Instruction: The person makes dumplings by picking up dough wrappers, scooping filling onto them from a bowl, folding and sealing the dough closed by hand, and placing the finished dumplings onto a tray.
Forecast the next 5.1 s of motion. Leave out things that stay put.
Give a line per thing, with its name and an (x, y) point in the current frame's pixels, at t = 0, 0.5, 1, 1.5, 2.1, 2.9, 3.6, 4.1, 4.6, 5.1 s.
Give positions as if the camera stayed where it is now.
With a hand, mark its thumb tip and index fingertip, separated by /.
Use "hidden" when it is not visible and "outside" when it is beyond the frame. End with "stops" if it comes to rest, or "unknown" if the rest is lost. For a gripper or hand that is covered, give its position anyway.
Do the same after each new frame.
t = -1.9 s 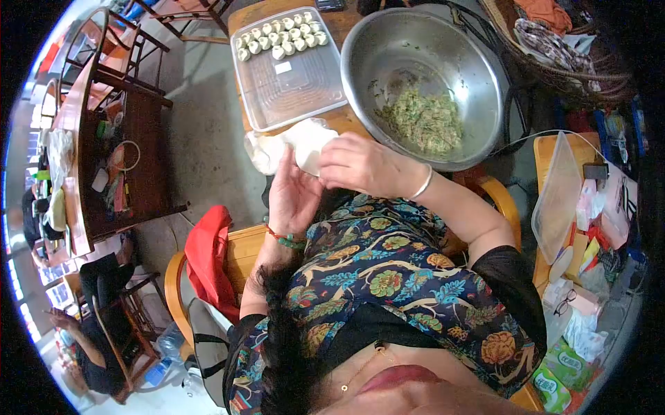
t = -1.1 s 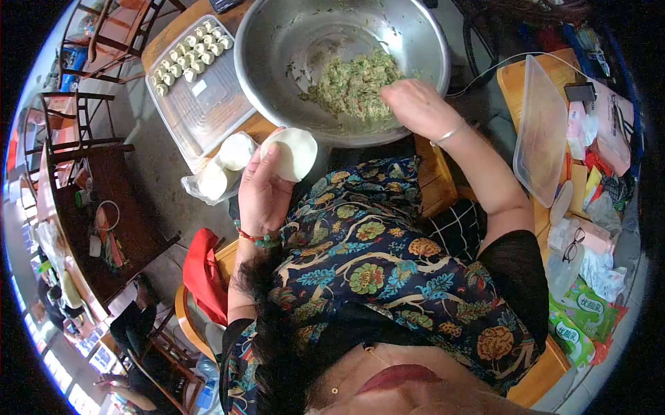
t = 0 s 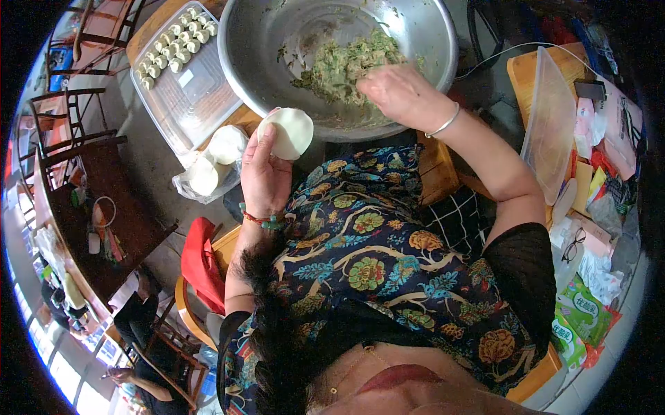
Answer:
round dough wrapper: (287, 134) (285, 134) (283, 133) (275, 132) (268, 124) (260, 129) (256, 132) (252, 139) (257, 143) (251, 142)
metal spoon: hidden hidden (376, 99) (348, 100) (296, 128) (296, 120) (284, 139) (279, 126) (281, 126) hidden
left hand: (267, 129)/(277, 112) (266, 128)/(277, 112) (265, 128)/(275, 111) (249, 129)/(269, 110) (245, 128)/(263, 102) (232, 136)/(256, 112) (226, 140)/(252, 116) (221, 146)/(245, 121) (225, 144)/(252, 122) (218, 148)/(243, 128)
right hand: (373, 90)/(375, 89) (387, 89)/(386, 89) (397, 94)/(408, 96) (384, 100)/(379, 102) (333, 141)/(320, 128) (332, 128)/(326, 120) (317, 144)/(310, 133) (317, 134)/(309, 123) (325, 135)/(317, 123) (366, 102)/(373, 104)

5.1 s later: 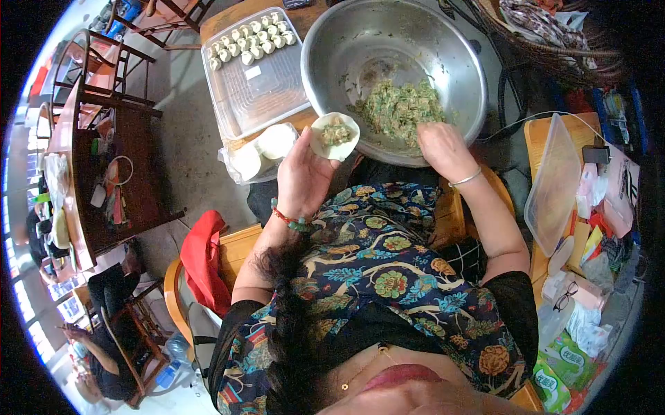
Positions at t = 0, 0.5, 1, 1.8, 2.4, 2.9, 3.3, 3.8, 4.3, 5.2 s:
round dough wrapper: (335, 136) (339, 144) (338, 144) (332, 150) (329, 156) (327, 154) (327, 144) (331, 151) (328, 151) (325, 151)
left hand: (305, 130)/(329, 122) (304, 133)/(338, 126) (326, 146)/(348, 134) (328, 148)/(336, 140) (337, 160)/(335, 144) (336, 157)/(334, 147) (323, 146)/(325, 137) (334, 154)/(334, 144) (328, 151)/(327, 142) (324, 156)/(322, 143)
right hand: (425, 135)/(429, 139) (363, 169)/(355, 159) (357, 138)/(361, 132) (347, 144)/(350, 131) (348, 151)/(348, 144) (346, 148)/(348, 142) (348, 143)/(350, 138) (347, 148)/(345, 140) (352, 147)/(350, 144) (344, 153)/(347, 147)

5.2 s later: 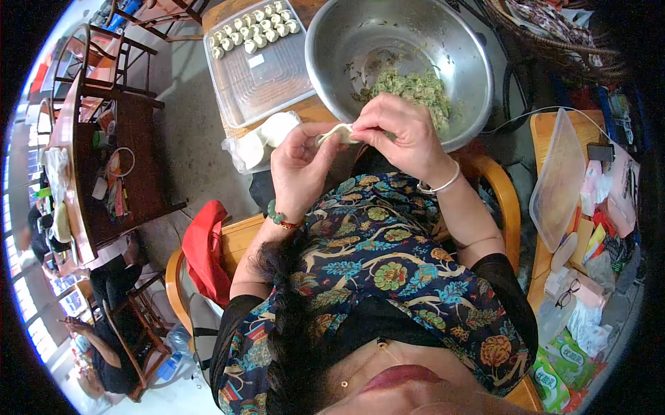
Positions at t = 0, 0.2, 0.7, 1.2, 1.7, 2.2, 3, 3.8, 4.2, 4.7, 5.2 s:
round dough wrapper: (338, 133) (344, 133) (344, 133) (349, 139) (345, 137) (348, 135) hidden (338, 138) (342, 129) (334, 128) (265, 119)
left hand: (337, 138)/(335, 126) (338, 140)/(336, 131) (336, 136)/(335, 125) (335, 138)/(331, 132) (331, 136)/(331, 127) (330, 137)/(333, 116) (297, 125)/(356, 127) (315, 127)/(345, 115) (318, 132)/(340, 111) (320, 137)/(330, 112) (252, 141)/(264, 116)
right hand: (358, 134)/(361, 128) (355, 137)/(356, 126) (360, 128)/(361, 123) (352, 139)/(349, 127) (352, 139)/(352, 130) (354, 131)/(352, 122) (348, 153)/(337, 139) (345, 142)/(329, 128) (348, 138)/(336, 110) (343, 133)/(329, 112) (273, 112)/(269, 104)

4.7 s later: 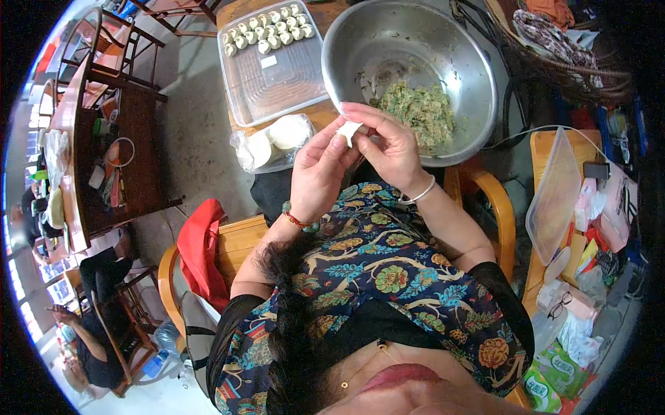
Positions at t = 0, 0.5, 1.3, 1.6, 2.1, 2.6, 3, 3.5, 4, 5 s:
round dough wrapper: (349, 132) (288, 116) (272, 43) (274, 47) (272, 47) (264, 48) stops
round dough wrapper: (289, 131) (289, 131) (289, 131) (289, 131) (289, 131) (289, 131) (290, 137) (293, 134) (325, 154) (413, 174)
left hand: (337, 138)/(347, 115) (269, 137)/(281, 115) (281, 163)/(297, 147) (284, 163)/(299, 148) (286, 167)/(301, 152) (244, 174)/(249, 154) (240, 178)/(247, 160) (255, 175)/(263, 158) (296, 139)/(327, 132) (416, 158)/(415, 171)
right hand: (359, 137)/(348, 115) (293, 110)/(290, 102) (266, 41)/(272, 40) (266, 44)/(274, 42) (266, 44)/(277, 39) (299, 143)/(304, 137) (296, 153)/(296, 136) (297, 133)/(301, 127) (343, 171)/(334, 155) (495, 128)/(493, 128)

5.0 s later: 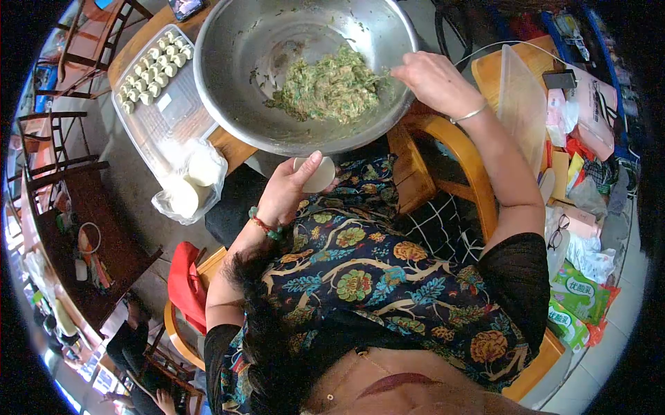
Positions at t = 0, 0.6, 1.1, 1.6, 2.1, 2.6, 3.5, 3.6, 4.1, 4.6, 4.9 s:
round dough wrapper: (316, 173) (317, 167) (315, 167) (313, 167) (315, 167) (314, 167) (228, 162) (225, 155) (228, 157) (207, 164) (219, 162)
metal spoon: hidden (380, 94) (369, 87) (367, 91) (364, 95) (354, 101) (281, 130) (266, 140) (253, 155) (258, 143) (246, 138)
left hand: (315, 153)/(326, 161) (313, 145)/(327, 156) (311, 145)/(323, 149) (309, 145)/(324, 154) (310, 144)/(324, 152) (309, 143)/(321, 148) (231, 169)/(230, 132) (235, 158)/(229, 125) (233, 150)/(235, 125) (202, 164)/(215, 122) (192, 155)/(223, 127)
right hand: (408, 75)/(407, 76) (404, 93)/(405, 93) (390, 82)/(388, 81) (398, 87)/(397, 85) (380, 94)/(375, 91) (371, 98)/(372, 98) (321, 139)/(312, 127) (308, 151)/(298, 139) (288, 167)/(273, 152) (295, 145)/(285, 135) (275, 139)/(270, 131)

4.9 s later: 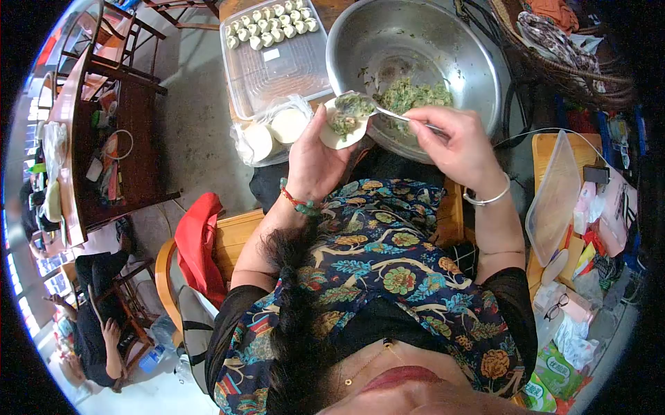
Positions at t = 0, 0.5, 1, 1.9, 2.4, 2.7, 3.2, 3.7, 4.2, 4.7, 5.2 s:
round dough wrapper: (342, 122) (342, 123) (346, 124) (349, 129) (338, 122) (341, 126) (349, 137) (358, 146) (352, 141) stops
metal spoon: (389, 113) (384, 116) (386, 113) (384, 127) hidden hidden hidden hidden hidden hidden hidden
left hand: (318, 104)/(350, 98) (308, 109)/(349, 103) (316, 109)/(353, 102) (325, 113)/(356, 109) (313, 113)/(340, 106) (309, 112)/(347, 107) (326, 122)/(352, 118) (341, 132)/(369, 134) (355, 141)/(358, 133) (348, 137)/(353, 129) (355, 140)/(355, 130)
right hand: (414, 125)/(409, 118) (413, 127)/(409, 122) (415, 123)/(408, 118) (407, 137)/(404, 127) (455, 137)/(456, 140) (433, 139)/(438, 134) (373, 156)/(369, 147) (363, 136)/(369, 130) (367, 135)/(373, 129) (371, 134)/(372, 130) (375, 133)/(373, 128)

